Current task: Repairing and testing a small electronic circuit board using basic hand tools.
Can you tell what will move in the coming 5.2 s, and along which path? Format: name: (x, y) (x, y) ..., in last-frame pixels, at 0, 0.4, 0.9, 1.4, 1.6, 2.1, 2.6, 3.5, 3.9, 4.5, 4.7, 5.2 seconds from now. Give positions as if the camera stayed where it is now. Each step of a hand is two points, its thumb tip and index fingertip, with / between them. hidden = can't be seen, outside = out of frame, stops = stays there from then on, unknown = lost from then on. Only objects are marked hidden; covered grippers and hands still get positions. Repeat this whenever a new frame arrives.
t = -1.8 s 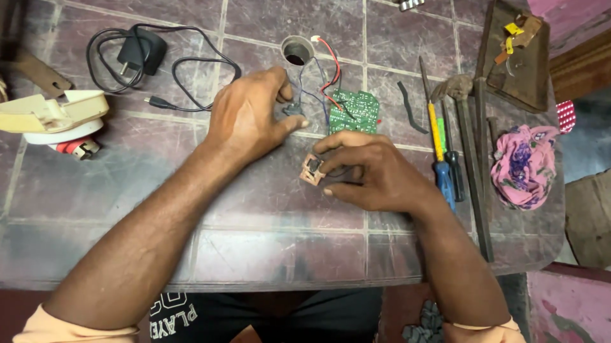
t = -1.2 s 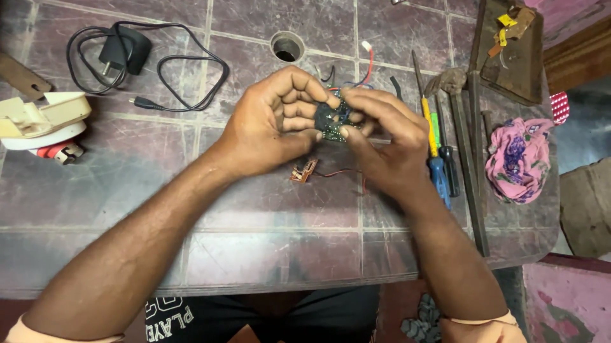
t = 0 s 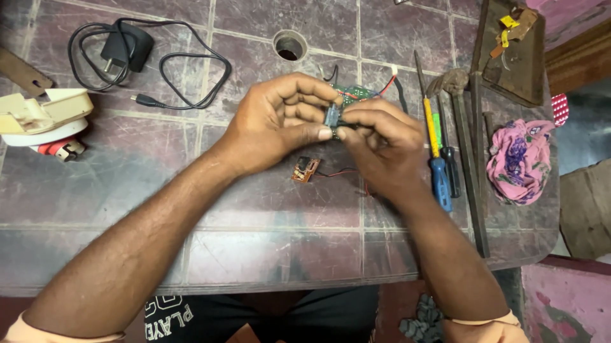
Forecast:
large green circuit board with wires: (351, 105) (353, 104) (347, 104) (347, 104) (339, 116) (348, 108) stops
small orange and green circuit board: (305, 170) (305, 170) (305, 170) (305, 170) (305, 170) (321, 136) (341, 121) (343, 117) (337, 110) (328, 115) (328, 118) (322, 108)
small black socket on blue wires: (332, 116) (337, 120) (338, 125) (336, 124) (302, 107) (294, 91) (285, 75) stops
left hand: (329, 132)/(333, 97) (329, 134)/(346, 86) (337, 138)/(347, 111) (339, 140)/(344, 110) (311, 112)/(320, 90) (301, 110)/(305, 87) (336, 141)/(339, 104) (324, 128)/(337, 94) (326, 132)/(329, 100) (313, 105)/(323, 101) (311, 106)/(321, 102) (308, 101)/(316, 97)
right hand: (340, 129)/(346, 116) (343, 127)/(352, 131) (348, 127)/(356, 99) (348, 125)/(350, 115) (337, 133)/(339, 112) (325, 151)/(319, 125) (340, 139)/(349, 106) (343, 133)/(353, 107) (348, 121)/(345, 110) (342, 128)/(343, 108) (353, 118)/(343, 114) (437, 76)/(435, 69)

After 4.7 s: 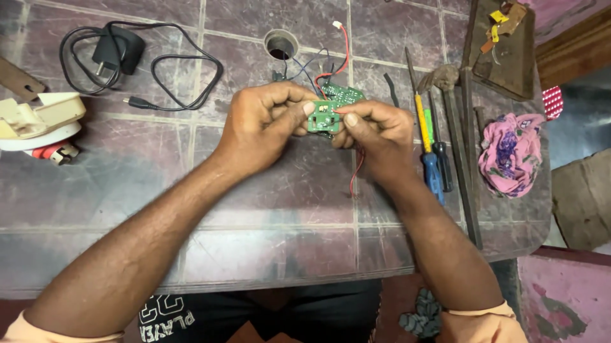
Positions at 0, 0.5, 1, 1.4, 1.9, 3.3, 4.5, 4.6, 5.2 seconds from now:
small orange and green circuit board: (324, 117) (318, 108) (318, 99) (321, 94) (324, 103) (323, 106) (326, 112) (323, 111) (316, 103)
green-handled screwdriver: (429, 124) (429, 124) (429, 124) (429, 124) hidden (458, 84) (395, 102) (400, 109) (393, 124)
left hand: (307, 107)/(317, 102) (303, 101)/(312, 97) (298, 91)/(304, 90) (302, 87)/(309, 83) (304, 95)/(309, 94) (300, 97)/(306, 96) (322, 136)/(330, 90) (321, 131)/(327, 90) (314, 124)/(315, 81)
right hand: (348, 117)/(338, 113) (429, 74)/(428, 68) (479, 89)/(472, 87) (439, 98)/(438, 94) (408, 95)/(409, 91) (452, 99)/(458, 100) (355, 111)/(391, 87) (353, 113)/(372, 101) (354, 119)/(354, 115)

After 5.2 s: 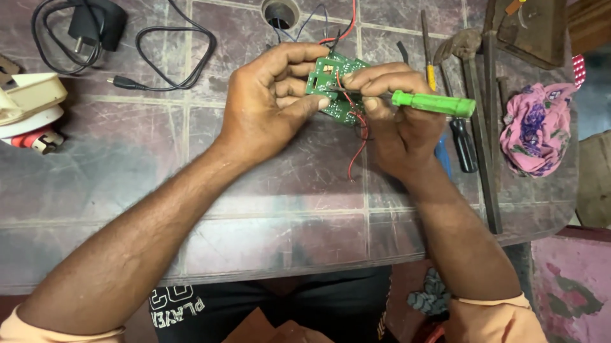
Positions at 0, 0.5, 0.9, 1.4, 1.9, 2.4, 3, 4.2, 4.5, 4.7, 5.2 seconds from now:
large green circuit board with wires: (346, 91) (346, 91) (346, 91) (346, 91) (346, 91) (334, 94) (326, 99) (333, 114) stops
small orange and green circuit board: (326, 77) (324, 79) (323, 78) (323, 109) (280, 107) hidden hidden hidden hidden hidden hidden
green-handled screwdriver: (416, 101) (424, 102) (460, 88) (435, 134) (457, 83) (393, 108) (373, 138) (414, 114) (400, 117) (392, 114) (394, 117)
left hand: (322, 101)/(324, 51) (322, 104)/(322, 54) (320, 103)/(323, 59) (309, 96)/(313, 106) (265, 99)/(277, 92) (309, 108)/(309, 72) (296, 116)/(318, 49) (300, 120)/(329, 76) stops
right hand: (368, 96)/(369, 90) (374, 100)/(376, 93) (401, 87)/(406, 78) (368, 102)/(383, 100) (411, 69)/(415, 61) (370, 87)/(372, 78) (346, 116)/(360, 106) (350, 104)/(367, 104) (349, 108)/(356, 106) (346, 110)/(355, 110) (344, 111)/(354, 116)

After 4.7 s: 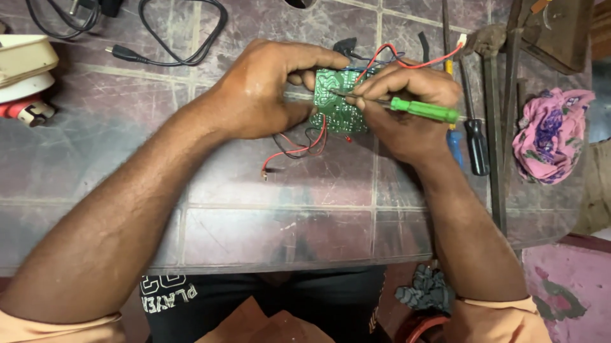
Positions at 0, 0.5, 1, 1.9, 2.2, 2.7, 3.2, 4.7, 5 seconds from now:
large green circuit board with wires: (341, 100) (340, 102) (346, 104) (344, 103) (344, 102) (339, 56) (339, 94) (333, 83) (334, 81)
green-handled screwdriver: (409, 107) (411, 110) (445, 100) (421, 107) (435, 101) (468, 88) (506, 72) (422, 114) (419, 111)
left hand: (312, 111)/(344, 61) (312, 111)/(346, 64) (310, 110)/(346, 65) (307, 111)/(344, 64) (305, 112)/(343, 62) (307, 74)/(331, 32) (307, 97)/(326, 86) (314, 119)/(313, 40) (318, 117)/(320, 45)
right hand: (360, 99)/(371, 99) (358, 100)/(369, 106) (381, 83)/(399, 86) (366, 96)/(377, 104) (380, 89)/(394, 93) (407, 79)/(420, 79) (467, 58)/(479, 54) (367, 94)/(373, 99) (369, 95)/(374, 100)

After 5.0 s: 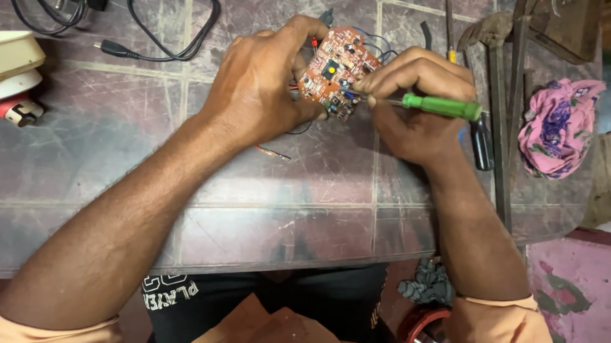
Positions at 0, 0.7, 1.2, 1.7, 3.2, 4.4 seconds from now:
large green circuit board with wires: (338, 72) (333, 66) (334, 63) (350, 59) (350, 76) (351, 49)
green-handled screwdriver: (428, 104) (435, 88) (443, 76) (477, 76) (518, 111) (454, 96)
left hand: (321, 110)/(324, 34) (315, 107)/(313, 24) (318, 104)/(313, 13) (330, 104)/(339, 20) (321, 53)/(346, 63) (334, 76)/(342, 47)
right hand: (375, 86)/(380, 92) (375, 80)/(393, 80) (386, 66)/(396, 76) (415, 66)/(431, 66) (463, 70)/(476, 70) (384, 75)/(406, 74)

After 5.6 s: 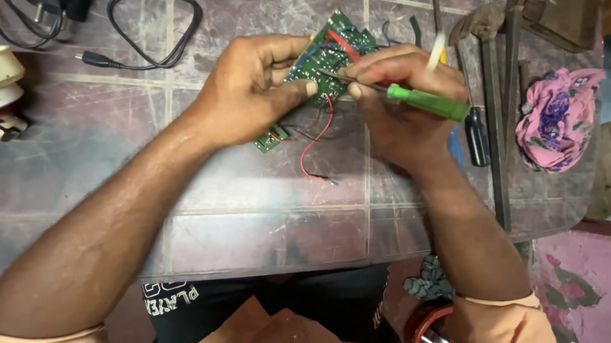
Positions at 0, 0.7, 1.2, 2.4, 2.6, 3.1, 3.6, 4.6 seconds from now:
large green circuit board with wires: (330, 59) (317, 59) (318, 62) (316, 59) (310, 58) (313, 59) (316, 60) (319, 64)
green-handled screwdriver: (412, 97) (374, 120) (386, 116) (403, 102) (385, 105) (382, 114) (405, 118) (370, 121)
left hand: (310, 92)/(328, 51) (301, 85)/(282, 51) (307, 97)/(280, 50) (303, 89)/(279, 50) (299, 93)/(282, 51) (302, 93)/(285, 49) (300, 94)/(284, 49) (300, 95)/(290, 47)
right hand: (352, 78)/(366, 76) (327, 102)/(331, 96) (343, 92)/(346, 91) (349, 80)/(359, 89) (341, 84)/(351, 82) (341, 90)/(343, 95) (350, 83)/(361, 90) (330, 99)/(332, 94)

